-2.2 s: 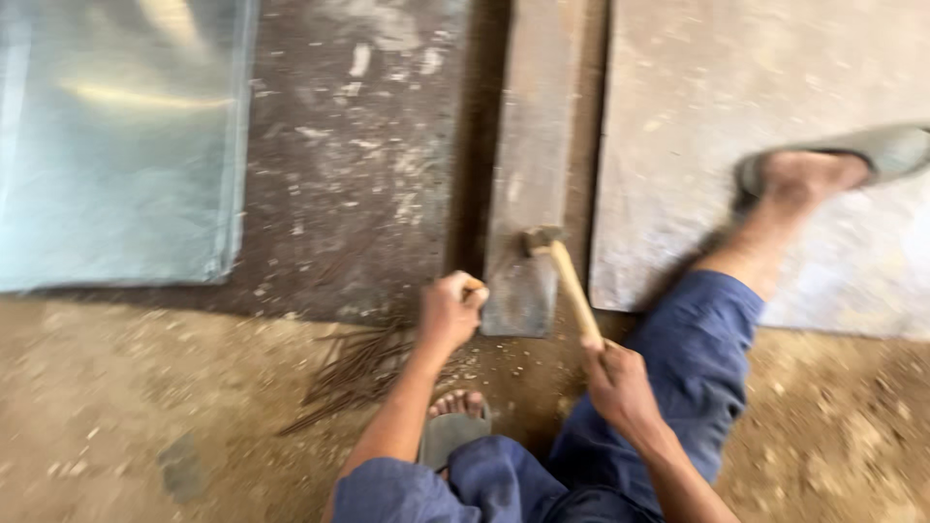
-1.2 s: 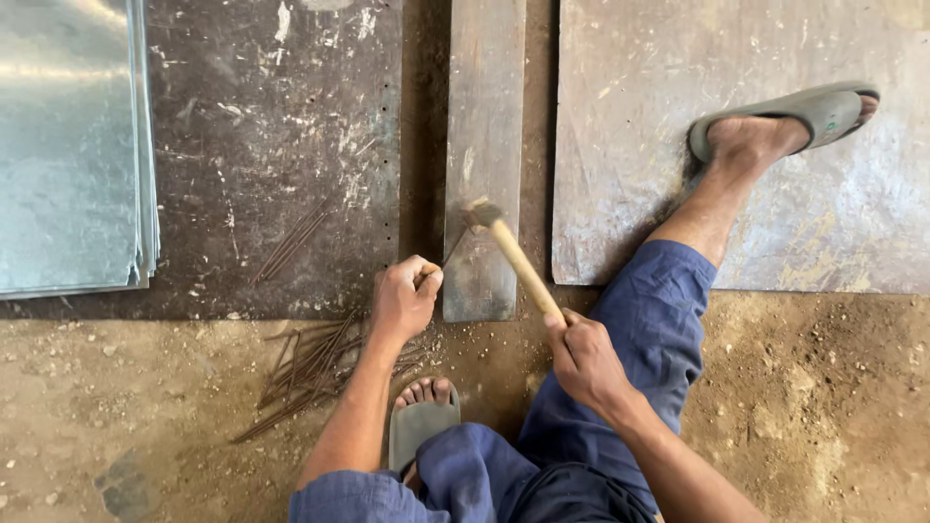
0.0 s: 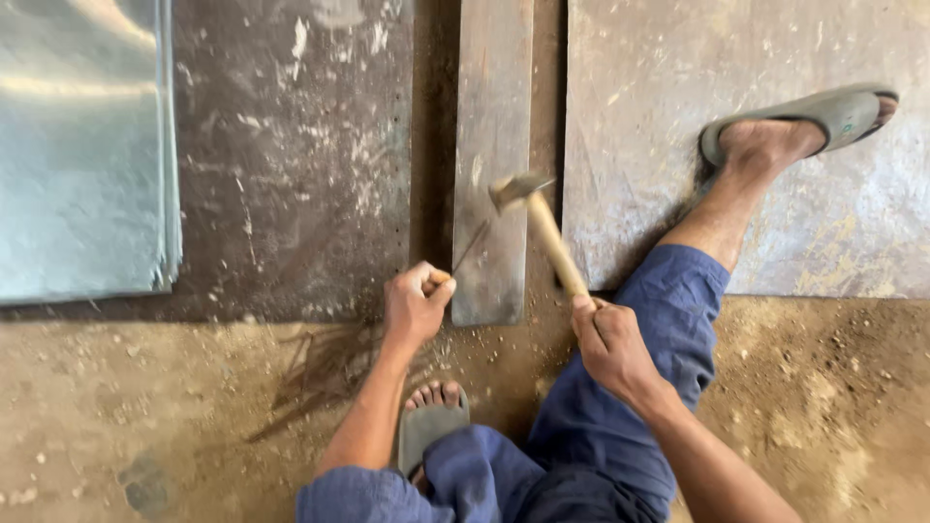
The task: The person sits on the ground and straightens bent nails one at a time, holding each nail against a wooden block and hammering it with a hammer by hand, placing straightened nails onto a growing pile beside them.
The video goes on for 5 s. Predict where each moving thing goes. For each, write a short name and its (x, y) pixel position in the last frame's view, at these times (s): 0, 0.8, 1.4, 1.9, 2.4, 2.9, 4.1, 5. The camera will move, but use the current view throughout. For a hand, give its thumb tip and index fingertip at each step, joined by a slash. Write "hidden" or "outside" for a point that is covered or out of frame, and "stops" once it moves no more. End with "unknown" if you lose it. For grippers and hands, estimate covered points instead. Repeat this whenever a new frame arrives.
wooden-handled hammer: (546, 232) (525, 254) (525, 255) (538, 256) (540, 249) (523, 258) (521, 270) (532, 249)
long rusty nail: hidden hidden hidden hidden hidden hidden (294, 332) (472, 247)
left hand: (451, 281)/(446, 280) (453, 287)/(444, 285) (452, 288)/(447, 287) (450, 285)/(446, 285) (449, 281)/(447, 283) (449, 270)/(449, 276) (284, 338)/(280, 330) (461, 279)/(454, 277)
right hand: (574, 298)/(580, 338) (566, 306)/(576, 336) (565, 312)/(574, 342) (563, 309)/(572, 339) (567, 305)/(572, 332) (557, 319)/(565, 343) (552, 323)/(565, 349) (561, 308)/(570, 332)

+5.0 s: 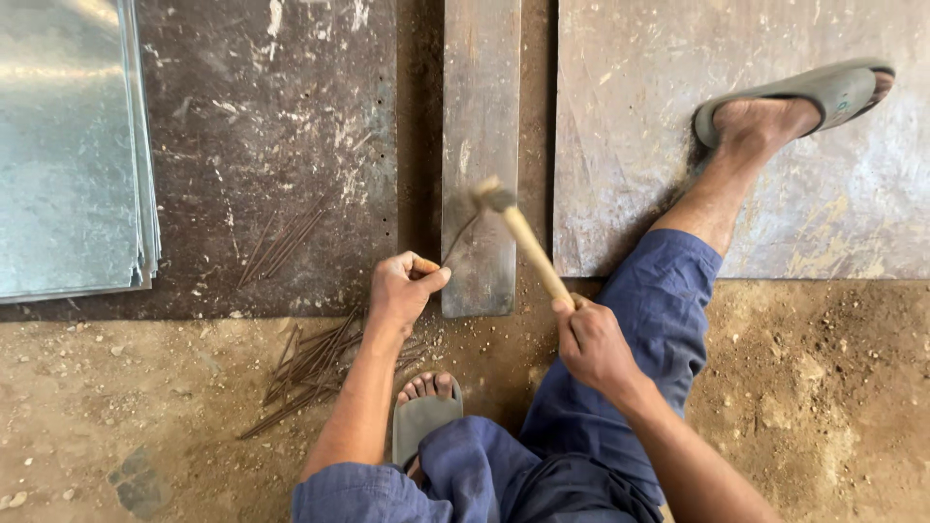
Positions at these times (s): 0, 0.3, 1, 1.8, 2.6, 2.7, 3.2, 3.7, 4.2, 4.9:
wooden-handled hammer: (526, 241) (520, 256) (520, 268) (534, 271) (521, 256) (545, 254) (534, 248) (557, 266) (529, 261) (521, 265)
long rusty nail: (459, 238) (454, 245) (457, 252) stops
right hand: (558, 308)/(569, 334) (555, 312)/(570, 337) (556, 327)/(563, 355) (566, 329)/(563, 338) (559, 323)/(577, 355) (573, 320)/(578, 347) (568, 313)/(578, 346) (582, 329)/(575, 348) (568, 323)/(573, 348) (558, 331)/(566, 355)

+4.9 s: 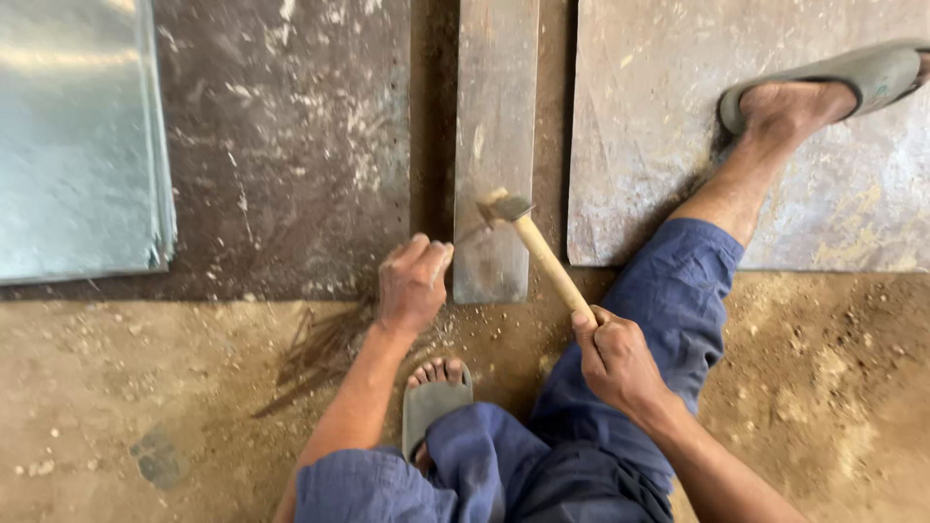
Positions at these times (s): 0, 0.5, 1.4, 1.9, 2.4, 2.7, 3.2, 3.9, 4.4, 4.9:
wooden-handled hammer: (538, 248) (526, 254) (546, 241) (551, 246) (541, 266) (564, 267) (549, 265) (552, 267) (561, 268) (536, 278)
long rusty nail: (469, 235) (464, 245) (466, 245) (472, 236) (467, 243) (446, 243) (467, 223) (475, 295) (489, 265) (492, 278)
left hand: (449, 252)/(443, 255) (443, 259)/(440, 256) (437, 266)/(438, 258) (441, 258)/(446, 251) (447, 258)/(451, 251) (430, 258)/(423, 253) (492, 229)/(485, 220) (479, 340)/(482, 333) (492, 309)/(490, 312) (499, 305)/(495, 309)
right hand: (574, 317)/(583, 342) (565, 320)/(588, 351) (583, 308)/(601, 343) (584, 302)/(596, 334) (584, 322)/(591, 342) (588, 329)/(604, 362) (576, 326)/(589, 359) (577, 327)/(588, 359) (582, 334)/(576, 352) (572, 341)/(582, 362)

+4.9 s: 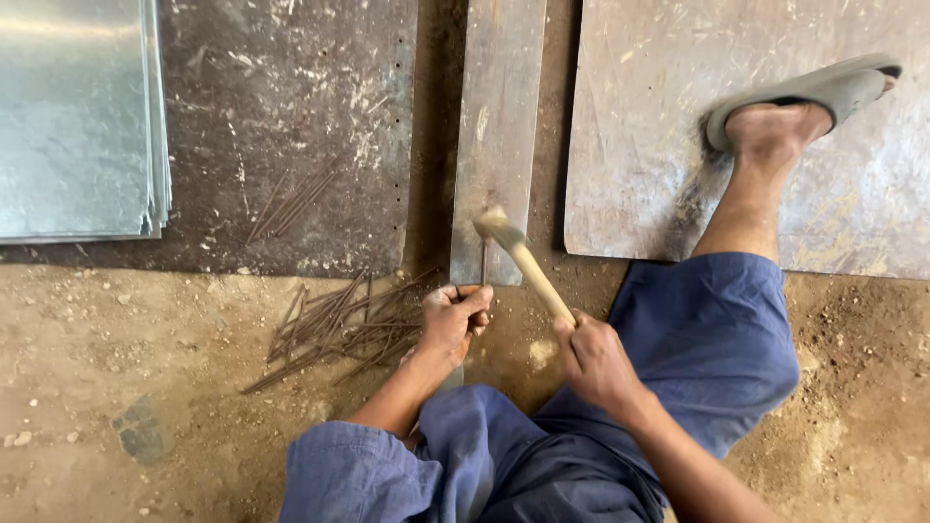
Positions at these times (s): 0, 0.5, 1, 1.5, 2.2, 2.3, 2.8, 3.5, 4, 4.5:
wooden-handled hammer: (526, 263) (567, 254) (547, 225) (550, 214) (547, 228) (542, 211) (557, 211) (537, 211) (530, 212) (554, 204)
long rusty nail: (482, 263) (485, 251) (468, 247) (476, 205) (468, 215) (464, 216) (470, 209) (472, 201) (465, 209) (470, 199)
left hand: (488, 290)/(484, 294) (485, 294)/(482, 297) (448, 281)/(441, 282) (454, 232)/(449, 233) (444, 236)/(440, 237) (445, 237)/(438, 239) (440, 236)/(439, 240) (450, 223)/(450, 220) (440, 222)/(445, 217) (439, 217)/(445, 212)
right hand: (559, 325)/(568, 348) (584, 310)/(580, 325) (570, 282)/(580, 315) (567, 275)/(569, 304) (566, 271)/(577, 301) (564, 269)/(577, 301) (575, 263)/(582, 295) (565, 264)/(579, 303) (565, 260)/(575, 293) (572, 258)/(578, 292)

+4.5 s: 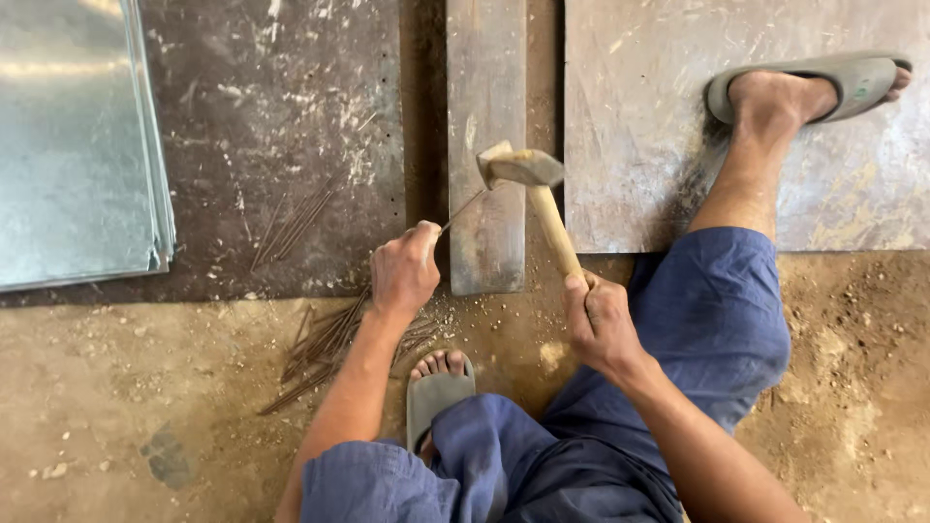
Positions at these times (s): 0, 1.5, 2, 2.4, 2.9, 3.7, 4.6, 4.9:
wooden-handled hammer: (545, 212) (543, 238) (539, 212) (555, 237) (546, 183) (527, 202) (537, 208) (533, 214)
long rusty nail: hidden (285, 361) (385, 270) (474, 191) (475, 191) (465, 210) stops
left hand: (430, 233)/(437, 227) (276, 368)/(268, 363) (337, 274)/(336, 275) (452, 226)/(449, 226) (451, 229)/(448, 228) stops
right hand: (567, 266)/(577, 300) (555, 279)/(564, 311) (546, 251)/(544, 265) (577, 285)/(580, 309) (571, 239)/(580, 272) (560, 255)/(580, 288) (569, 261)/(585, 293) (564, 278)/(586, 309)

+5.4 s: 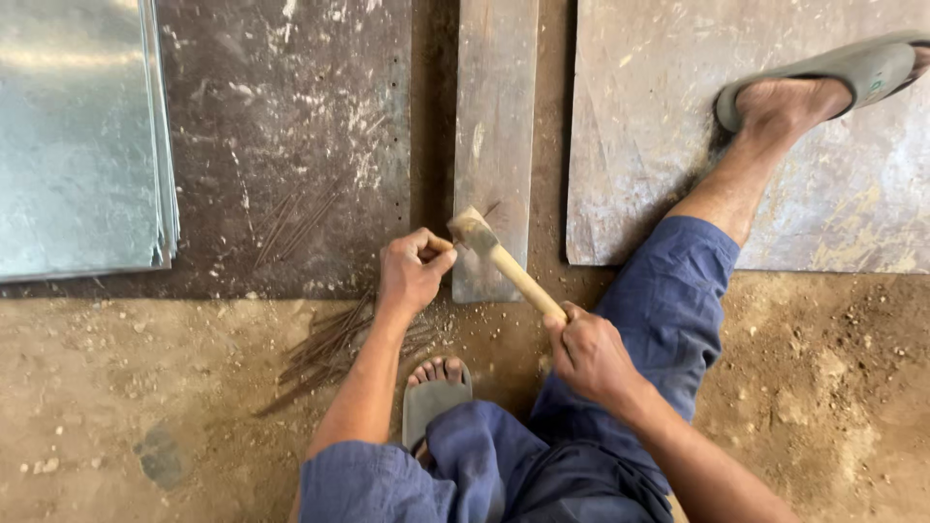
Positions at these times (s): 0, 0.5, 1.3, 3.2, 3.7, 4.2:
wooden-handled hammer: (509, 267) (558, 230) (536, 231) (533, 280) stops
left hand: (451, 254)/(446, 249) (449, 258)/(446, 256) (447, 253)/(443, 251) (430, 258)/(436, 249) unknown
right hand: (549, 316)/(567, 339) (589, 286)/(588, 314) (565, 292)/(585, 326) (551, 332)/(559, 355) (549, 334)/(560, 365) (548, 334)/(556, 363)

